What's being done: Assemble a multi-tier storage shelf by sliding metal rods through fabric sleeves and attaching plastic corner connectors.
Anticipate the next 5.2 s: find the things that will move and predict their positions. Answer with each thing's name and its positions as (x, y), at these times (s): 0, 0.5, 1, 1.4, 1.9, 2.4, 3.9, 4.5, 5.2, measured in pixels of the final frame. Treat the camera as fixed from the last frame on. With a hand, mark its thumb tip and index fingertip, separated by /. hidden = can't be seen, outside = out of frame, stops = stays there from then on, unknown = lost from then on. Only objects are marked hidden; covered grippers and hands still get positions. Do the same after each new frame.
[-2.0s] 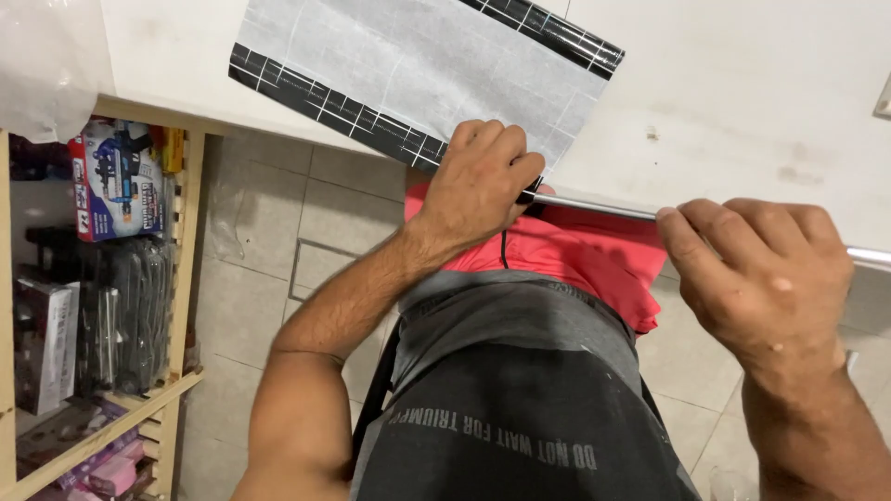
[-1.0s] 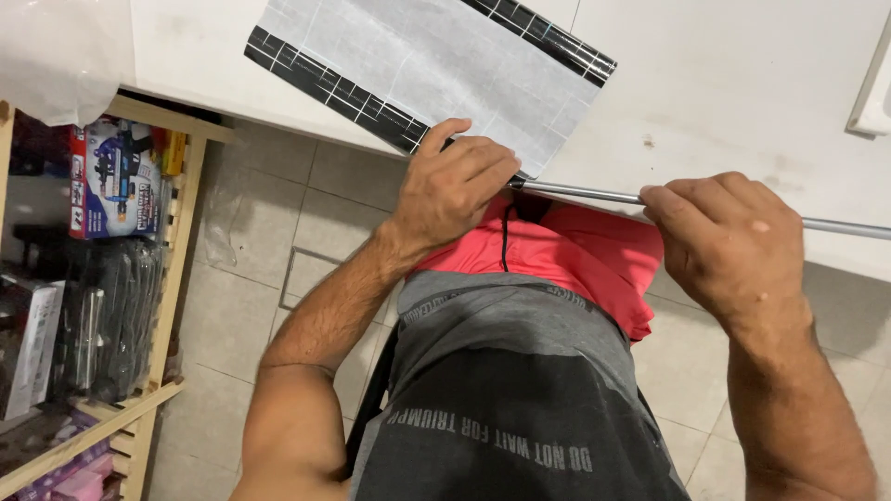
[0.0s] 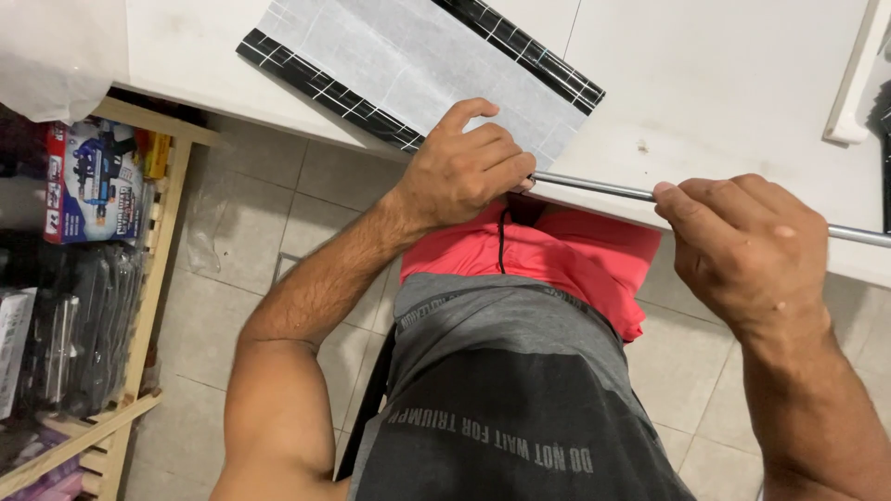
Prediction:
black patterned fabric shelf panel: (422, 72) (420, 73) (420, 69) (429, 78) (436, 81) (455, 79) (464, 97) (435, 123) (426, 90)
long metal rod: (668, 199) (674, 200) (684, 220) (702, 238) (730, 259) (734, 259) (255, 93) (257, 142) hidden
left hand: (542, 162)/(518, 168) (550, 166)/(517, 166) (559, 185)/(514, 184) (563, 206)/(526, 201) (581, 204)/(553, 201) (575, 180)/(553, 182) (604, 179)/(598, 183) (545, 229)/(557, 219) (576, 206)/(584, 198)
right hand: (671, 183)/(658, 195) (675, 186)/(657, 197) (679, 218)/(659, 209) (660, 229)/(657, 223) (663, 229)/(661, 238) (669, 224)/(672, 237) (650, 175)/(642, 108) (615, 175)/(645, 133) (609, 99)/(613, 73)

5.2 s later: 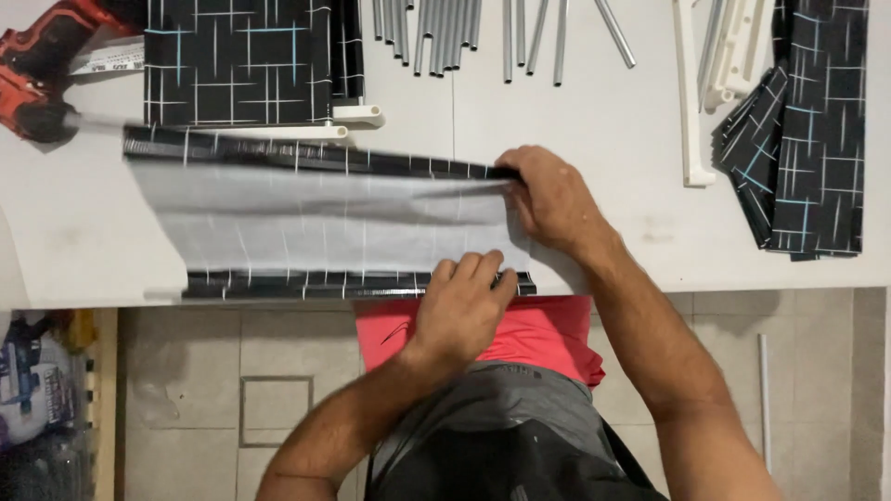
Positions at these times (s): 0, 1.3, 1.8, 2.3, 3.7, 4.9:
black patterned fabric shelf panel: (334, 220) (433, 113) (444, 194) (459, 228) (449, 221) (455, 206)
long metal rod: hidden hidden (290, 299) (302, 341) (278, 293) (268, 287)
white plastic connector bar: (689, 86) (696, 100) (697, 91) (693, 89) (681, 8) (639, 103)
left hand: (504, 286)/(509, 276) (524, 22)/(508, 17) (539, 249)/(562, 228) (527, 158)/(511, 123) (543, 137)/(553, 132) (559, 130)/(543, 120)
right hand: (503, 182)/(498, 161) (662, 149)/(668, 124) (689, 129)/(675, 116) (672, 145)/(668, 127) (689, 26)/(652, 54) (600, 121)/(610, 110)

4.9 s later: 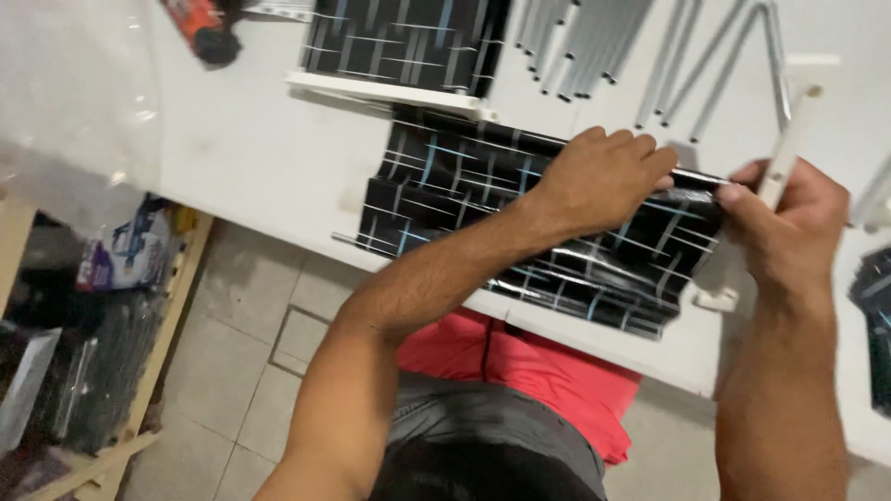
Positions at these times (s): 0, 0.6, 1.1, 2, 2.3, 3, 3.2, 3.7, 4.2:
black patterned fabric shelf panel: (536, 223) (544, 238) (517, 214) (499, 169) (479, 170) (484, 170) (476, 167) (474, 165) (469, 181)
long metal rod: (343, 238) (354, 293) (344, 269) (320, 204) (311, 178) (316, 207) (308, 205) (304, 203) (301, 206)
white plastic connector bar: (774, 178) (790, 154) (769, 157) (723, 166) (714, 165) (690, 202) (693, 202) (685, 205) (674, 213)
left hand: (672, 182)/(658, 167) (344, 137)/(354, 132) (332, 112)/(343, 94) (379, 48)/(340, 15) (658, 162)/(656, 124) (654, 108)/(645, 108) (650, 98)/(643, 104) (630, 99)/(647, 103) (630, 111)/(637, 131)
right hand: (722, 187)/(738, 179) (733, 167)/(747, 155) (708, 165)/(727, 152) (680, 161)/(693, 149) (670, 158)/(683, 143) (702, 145)/(696, 92) (710, 137)/(688, 95) (690, 140)/(709, 84) (684, 152)/(707, 94)

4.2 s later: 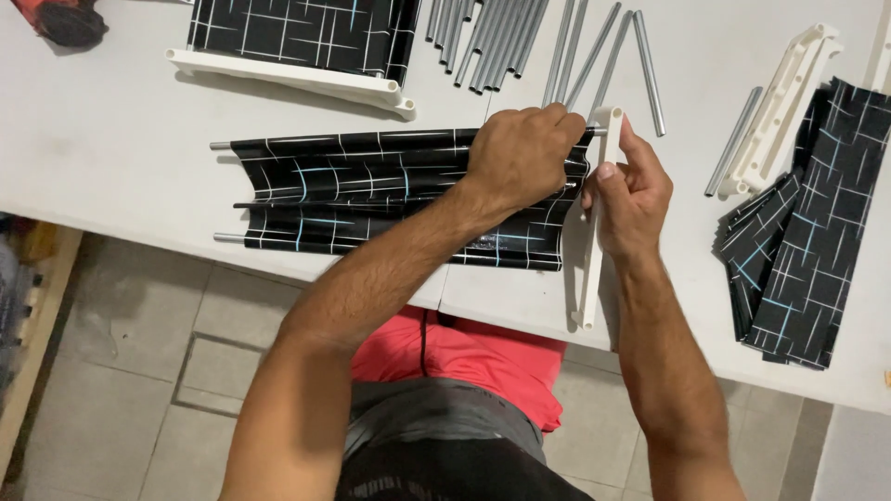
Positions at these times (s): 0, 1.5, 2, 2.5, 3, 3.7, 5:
black patterned fabric shelf panel: (411, 198) (466, 216) (473, 230) (470, 218) (481, 200) (474, 219) (440, 228)
long metal rod: (228, 237) (291, 228) (297, 263) (468, 303) (611, 336) (632, 335) hidden
white plastic connector bar: (600, 218) (630, 260) (626, 268) (630, 273) (650, 254) (634, 247) (613, 239)
left hand: (558, 128)/(564, 146) (425, 227)/(412, 197) (317, 267)/(288, 236) (587, 341)/(594, 320) (591, 327)/(592, 318) (619, 324)/(600, 322) (611, 320)/(599, 320)
right hand: (604, 165)/(618, 113) (616, 268)/(672, 222) (609, 276)/(662, 232) (612, 288)/(665, 245) (621, 350)/(653, 334) (614, 336)/(635, 320) (616, 322)/(627, 320)

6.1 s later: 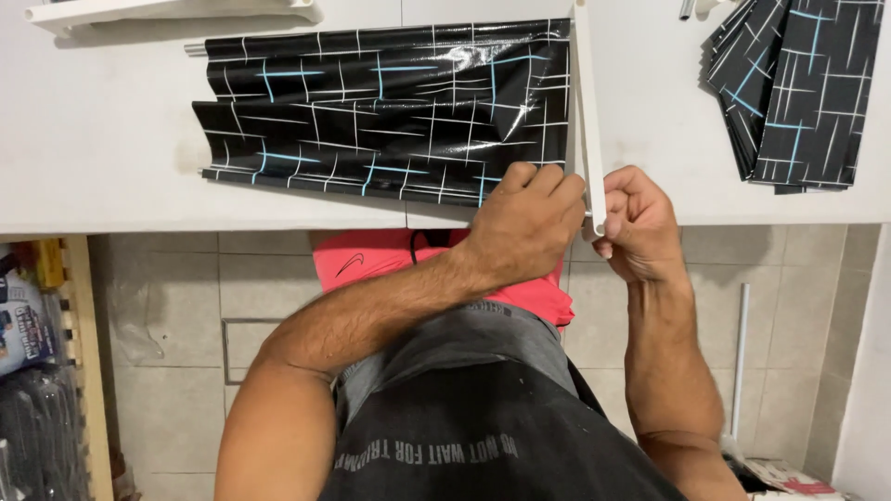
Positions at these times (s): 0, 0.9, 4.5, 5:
black patterned fabric shelf panel: (387, 114) (397, 130) (610, 12) outside
white plastic connector bar: (589, 117) (592, 128) (511, 129) (345, 78)
left hand: (576, 212)/(567, 213) (562, 226)/(563, 221) (426, 113)/(431, 104) (264, 29)/outside

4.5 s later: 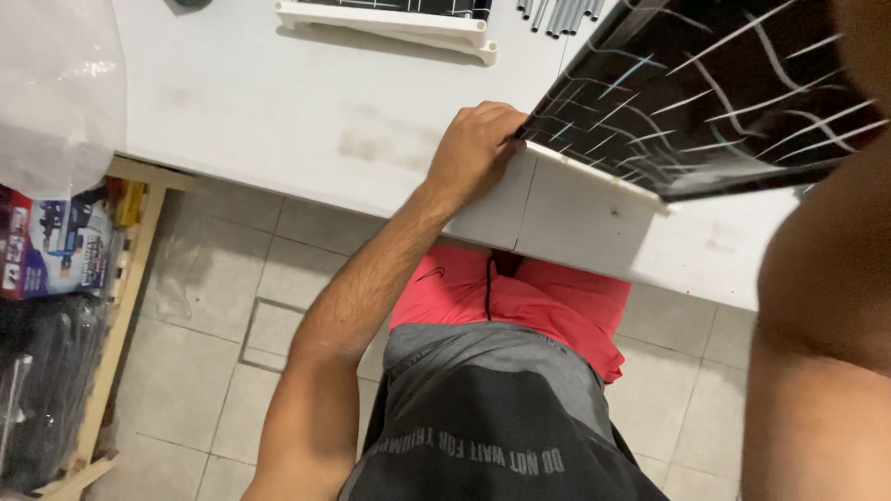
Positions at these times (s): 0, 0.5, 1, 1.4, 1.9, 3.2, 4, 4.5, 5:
black patterned fabric shelf panel: (703, 97) (716, 64) (643, 160) (613, 185) (586, 202) (678, 263) (668, 161) (755, 83) (786, 27)
white plastic connector bar: (592, 173) (495, 91) (397, 89) (395, 121) (395, 148) (490, 234) (617, 39) outside hidden
left hand: (521, 142)/(529, 135) (451, 39)/outside (374, 2)/outside outside outside/(486, 5) (568, 102)/(625, 92) (539, 52)/(573, 34) (616, 7)/outside unknown

